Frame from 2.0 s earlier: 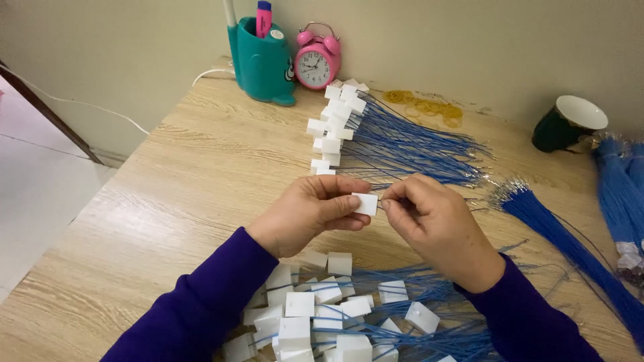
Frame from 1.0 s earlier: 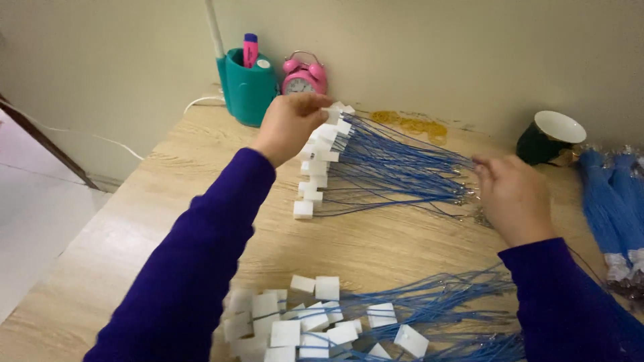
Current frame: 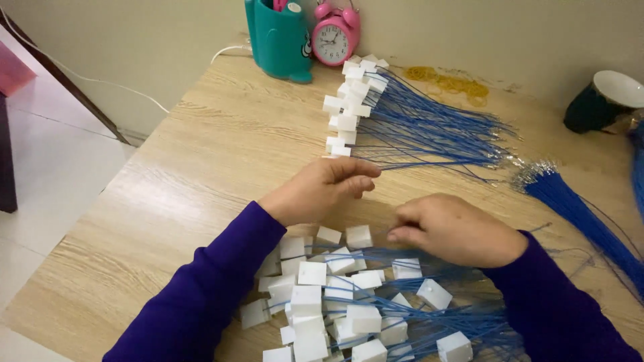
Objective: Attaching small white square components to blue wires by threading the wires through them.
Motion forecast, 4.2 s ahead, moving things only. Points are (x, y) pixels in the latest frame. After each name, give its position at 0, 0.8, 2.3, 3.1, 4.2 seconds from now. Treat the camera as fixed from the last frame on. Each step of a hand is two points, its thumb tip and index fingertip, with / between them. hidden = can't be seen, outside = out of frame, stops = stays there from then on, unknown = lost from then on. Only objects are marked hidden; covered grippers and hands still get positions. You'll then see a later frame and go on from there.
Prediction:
white square connector with blue wire: (359, 236) (361, 174) (360, 183) (366, 180) (371, 185)
blue wire with metal tip: hidden hidden (568, 128) (400, 177) (395, 182)
left hand: (368, 179)/(380, 171) (356, 176)/(368, 163) (356, 185)/(368, 173) (363, 183)/(375, 168) (367, 188)/(380, 174)
right hand: (390, 233)/(398, 237) (477, 168)/(470, 173) (580, 129)/(569, 136) (405, 182)/(402, 176) (402, 182)/(402, 183)

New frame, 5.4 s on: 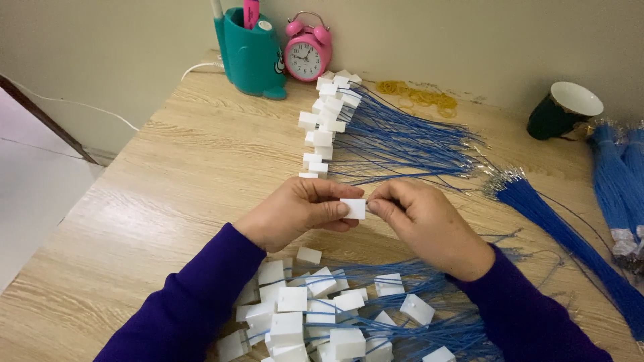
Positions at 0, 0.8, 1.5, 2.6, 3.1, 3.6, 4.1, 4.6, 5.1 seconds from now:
white square connector with blue wire: (353, 208) (353, 202) (331, 80) hidden hidden hidden hidden hidden hidden
white square connector with blue wire: (309, 256) (309, 256) (309, 256) (316, 247) (344, 183) (335, 186) (332, 192) (334, 194) (336, 197)
blue wire with metal tip: (369, 204) (371, 200) (391, 127) hidden hidden hidden hidden hidden hidden
left hand: (349, 210)/(360, 194) (347, 202)/(359, 186) (341, 80)/(341, 66) (311, 258)/(326, 236) (338, 192)/(343, 166) (323, 183)/(329, 172) (326, 189)/(332, 180) (327, 192)/(336, 183) (329, 195)/(336, 179)
right hand: (374, 199)/(367, 202) (381, 201)/(372, 204) (434, 173)/(430, 169) (350, 254)/(351, 260) (410, 176)/(399, 175) (419, 209)/(412, 212) (545, 197)/(545, 201) (561, 170)/(564, 178) (545, 172)/(559, 175)

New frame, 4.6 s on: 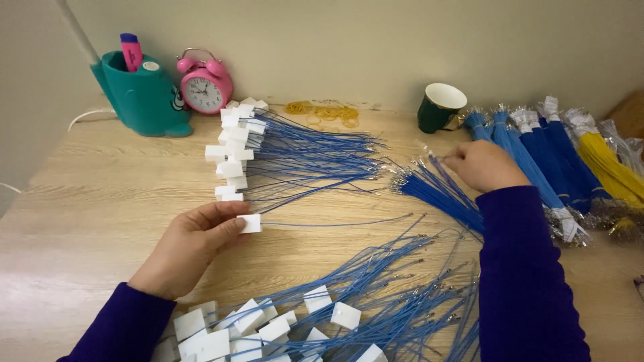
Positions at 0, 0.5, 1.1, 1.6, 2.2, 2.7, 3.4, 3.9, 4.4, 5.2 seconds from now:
white square connector with blue wire: (250, 223) (252, 226) (253, 227) (252, 226) (259, 220) (263, 221) (263, 223) (263, 223) (260, 222) (267, 229)
blue wire with metal tip: (443, 159) (437, 165) (436, 172) (441, 153) (298, 202) (287, 215) (284, 216) (279, 220) (284, 215) (275, 225)
left hand: (241, 223)/(250, 212) (244, 226)/(250, 208) (244, 226)/(251, 209) (245, 226)/(253, 214) (254, 221)/(261, 207) (258, 222)/(265, 211) (258, 224)/(267, 211) (257, 223)/(266, 212) (255, 224)/(266, 211) (262, 229)/(269, 218)
right hand: (445, 158)/(450, 165) (434, 163)/(447, 163) (432, 173)/(440, 170) (441, 154)/(443, 162) (307, 209)/(300, 204) (294, 216)/(290, 213) (288, 217)/(288, 214) (282, 219)/(282, 217) (290, 214)/(291, 216) (280, 223)/(280, 227)

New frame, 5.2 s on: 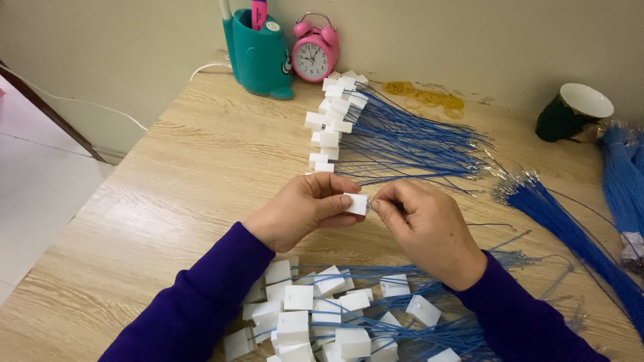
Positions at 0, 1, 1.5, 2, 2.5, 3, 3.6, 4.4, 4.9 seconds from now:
white square connector with blue wire: (356, 204) (354, 199) (357, 205) (360, 205) (340, 106) (334, 86) hidden hidden hidden
blue wire with metal tip: (370, 202) (372, 197) (371, 203) (374, 204) (406, 130) hidden hidden hidden hidden
left hand: (352, 202)/(359, 194) (350, 196)/(357, 186) (353, 202)/(359, 193) (356, 201)/(361, 193) (333, 103)/(340, 97) (341, 88)/(342, 68) (335, 175)/(345, 164) (319, 209)/(331, 205) (324, 205)/(337, 196)
right hand: (377, 201)/(375, 205) (379, 199)/(376, 199) (377, 202)/(374, 204) (379, 202)/(375, 205) (448, 149)/(441, 147) (383, 238)/(382, 242) (365, 255)/(370, 256) (377, 259)/(375, 258) (372, 243)/(361, 241)

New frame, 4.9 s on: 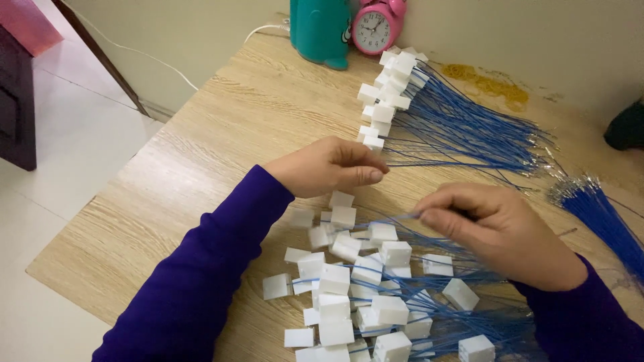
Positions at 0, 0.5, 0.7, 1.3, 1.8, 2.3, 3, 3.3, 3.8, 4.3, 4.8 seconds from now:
white square connector with blue wire: (322, 236) (385, 174) (382, 158) (384, 170) (384, 169) (381, 163) (379, 166) (380, 167) (398, 168) (403, 169) (405, 171)
blue wire with metal tip: hidden hidden hidden hidden hidden hidden (609, 189) (641, 172) (489, 165) (445, 172) (442, 173)
left hand: (378, 176)/(388, 170) (396, 183)/(412, 170) (393, 167)/(402, 145) (382, 172)/(393, 160) (383, 173)/(394, 159) (379, 164)/(392, 155) (378, 167)/(390, 157) (380, 167)/(392, 157) (396, 170)/(409, 155) (396, 170)/(415, 156) (398, 172)/(416, 160)
right hand: (425, 218)/(412, 215) (527, 148)/(519, 159) (534, 159)/(528, 162) (591, 197)/(582, 204) (593, 194)/(581, 194) (614, 209)/(621, 220) (611, 189)/(614, 204) outside/(636, 185) (497, 168)/(490, 168) (452, 175)/(451, 176) (451, 173)/(446, 177)

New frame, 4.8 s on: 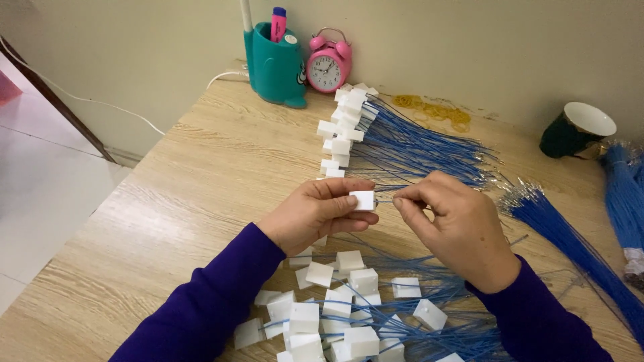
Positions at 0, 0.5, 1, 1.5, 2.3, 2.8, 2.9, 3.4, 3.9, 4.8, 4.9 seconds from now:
white square connector with blue wire: (362, 200) (363, 203) (370, 213) (368, 208) (369, 207) (360, 92) (359, 88) hidden hidden hidden hidden
white square connector with blue wire: (315, 227) (315, 227) (315, 227) (315, 227) (315, 227) (315, 227) (315, 227) (315, 227) (343, 223) (293, 151) (270, 136)
blue wire with metal tip: (392, 200) (395, 206) (387, 212) (388, 204) (386, 203) (429, 127) (425, 123) hidden hidden hidden hidden
left hand: (356, 202)/(372, 188) (357, 205)/(373, 191) (365, 216)/(380, 199) (361, 209)/(377, 194) (365, 208)/(380, 193) (356, 90)/(365, 76) (357, 88)/(365, 76) (328, 151)/(337, 129) (324, 195)/(335, 186) (281, 151)/(290, 136) (266, 133)/(267, 119)
right hand: (400, 199)/(397, 203) (404, 203)/(400, 210) (395, 210)/(391, 219) (396, 207)/(392, 208) (394, 209)/(387, 208) (488, 159)/(483, 155) (484, 169)/(481, 156) (365, 247)/(370, 240) (385, 226)/(377, 227) (425, 232)/(413, 243) (421, 244)/(414, 256)

